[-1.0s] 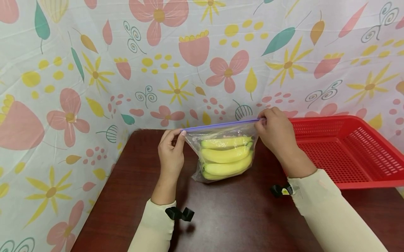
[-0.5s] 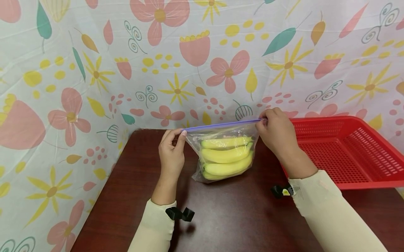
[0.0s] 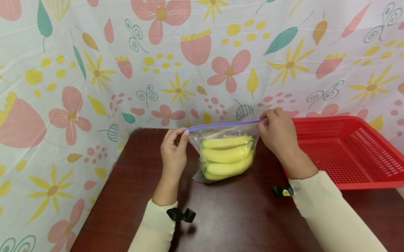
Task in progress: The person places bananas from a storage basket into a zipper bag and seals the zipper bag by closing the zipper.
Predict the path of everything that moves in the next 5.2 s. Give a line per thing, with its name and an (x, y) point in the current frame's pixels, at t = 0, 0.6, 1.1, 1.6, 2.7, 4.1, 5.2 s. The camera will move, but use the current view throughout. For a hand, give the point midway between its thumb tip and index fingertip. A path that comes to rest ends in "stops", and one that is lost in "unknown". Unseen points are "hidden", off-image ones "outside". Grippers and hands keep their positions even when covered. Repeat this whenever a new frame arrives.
clear zipper bag of bananas: (225, 152) (225, 154) (226, 156) (227, 161) (221, 165) (218, 154) (220, 162)
left hand: (195, 130) (204, 133) (212, 136) (222, 144) (210, 141) (203, 146) (200, 147)
right hand: (270, 121) (254, 126) (242, 128) (239, 131) (245, 134) (252, 143) (259, 164)

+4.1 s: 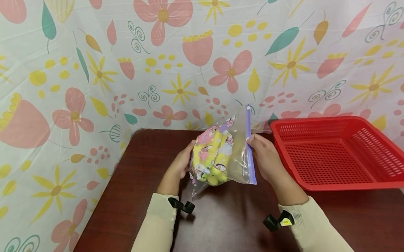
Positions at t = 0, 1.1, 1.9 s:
clear zipper bag of bananas: (220, 154) (222, 162) hidden
right hand: (254, 143) (261, 164) unknown

